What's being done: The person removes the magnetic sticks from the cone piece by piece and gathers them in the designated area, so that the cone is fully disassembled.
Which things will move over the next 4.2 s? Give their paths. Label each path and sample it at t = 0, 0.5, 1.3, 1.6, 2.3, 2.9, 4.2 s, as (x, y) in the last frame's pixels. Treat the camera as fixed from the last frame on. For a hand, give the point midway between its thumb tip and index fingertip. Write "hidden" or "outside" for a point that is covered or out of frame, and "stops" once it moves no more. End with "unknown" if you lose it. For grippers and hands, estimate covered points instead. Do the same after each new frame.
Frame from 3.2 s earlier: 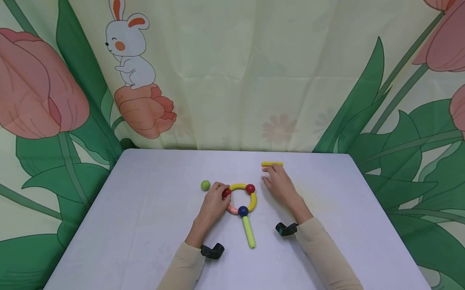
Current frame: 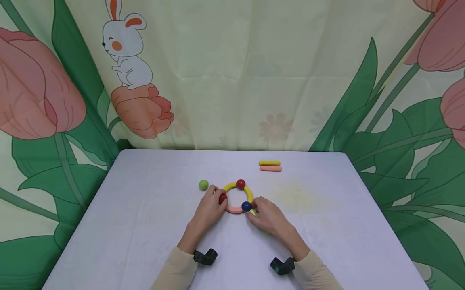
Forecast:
light green straight magnetic stick: (259, 217) (262, 211) (262, 210) (262, 210) (265, 210) (268, 210) (270, 183)
right hand: (252, 213) (254, 211) (255, 209) (255, 209) (259, 208) (267, 210) (271, 184)

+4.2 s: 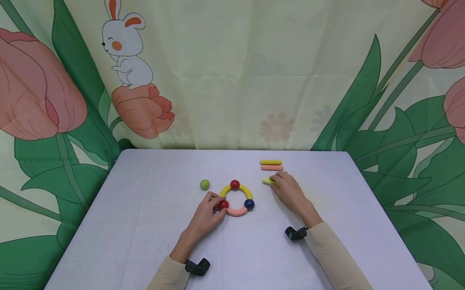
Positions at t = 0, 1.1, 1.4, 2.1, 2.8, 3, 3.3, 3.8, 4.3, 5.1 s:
light green straight magnetic stick: (272, 182) (269, 173) (268, 173) (269, 172) (273, 172) stops
left hand: (228, 205) (228, 206) (228, 206) (228, 206) (229, 205) (231, 203) (240, 202) (252, 206) (254, 204) (253, 209)
right hand: (273, 183) (271, 172) (271, 172) (271, 173) (262, 185) (258, 189) (252, 195) (251, 196) (249, 193) (249, 192)

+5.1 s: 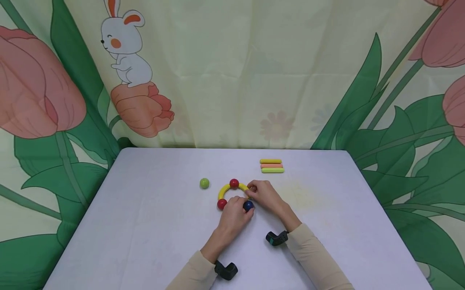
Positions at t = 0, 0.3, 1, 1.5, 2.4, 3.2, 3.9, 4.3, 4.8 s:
red magnetic ball: (234, 184) (234, 183) (236, 184) (238, 185) (240, 192) stops
blue magnetic ball: (248, 205) (248, 208) (241, 221) (224, 225) (194, 217) stops
pink curved magnetic stick: hidden hidden (220, 208) (213, 210) (203, 204) stops
left hand: (253, 207) (253, 210) (247, 222) (230, 225) (198, 219) (217, 203) (244, 192) stops

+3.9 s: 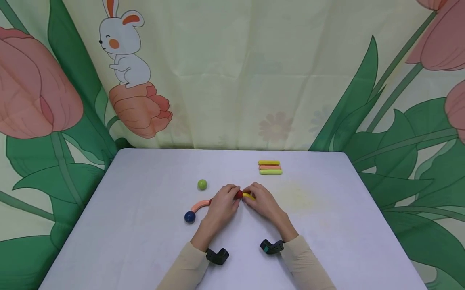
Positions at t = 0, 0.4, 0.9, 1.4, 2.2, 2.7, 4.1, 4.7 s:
yellow curved magnetic stick: (249, 196) (249, 196) (250, 196) (252, 195) (262, 189) (275, 183) (284, 180) hidden
right hand: (245, 196) (245, 197) (246, 196) (250, 195) (264, 191) (278, 184) (287, 180) (270, 181)

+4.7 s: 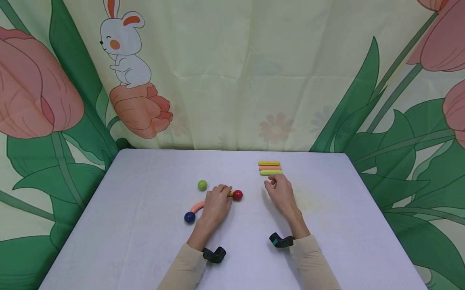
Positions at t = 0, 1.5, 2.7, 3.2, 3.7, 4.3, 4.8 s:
red magnetic ball: (238, 195) (242, 196) (262, 178) (283, 168) (291, 167) stops
right hand: (270, 181) (241, 197) (263, 178) (284, 167) (293, 167) stops

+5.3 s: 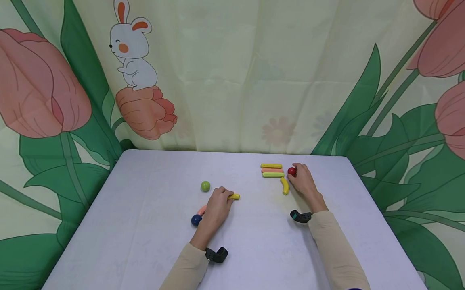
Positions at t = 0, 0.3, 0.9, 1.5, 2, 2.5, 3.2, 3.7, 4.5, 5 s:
yellow curved magnetic stick: (234, 197) (234, 197) (233, 197) (231, 197) (234, 197) (237, 199) (237, 203) (239, 200) (241, 196) (254, 188)
left hand: (235, 198) (235, 198) (235, 198) (225, 207) (227, 205) stops
right hand: (294, 170) (294, 170) (285, 168) (267, 177) (253, 185) (238, 198) (235, 204) (237, 201) (242, 197) (255, 189)

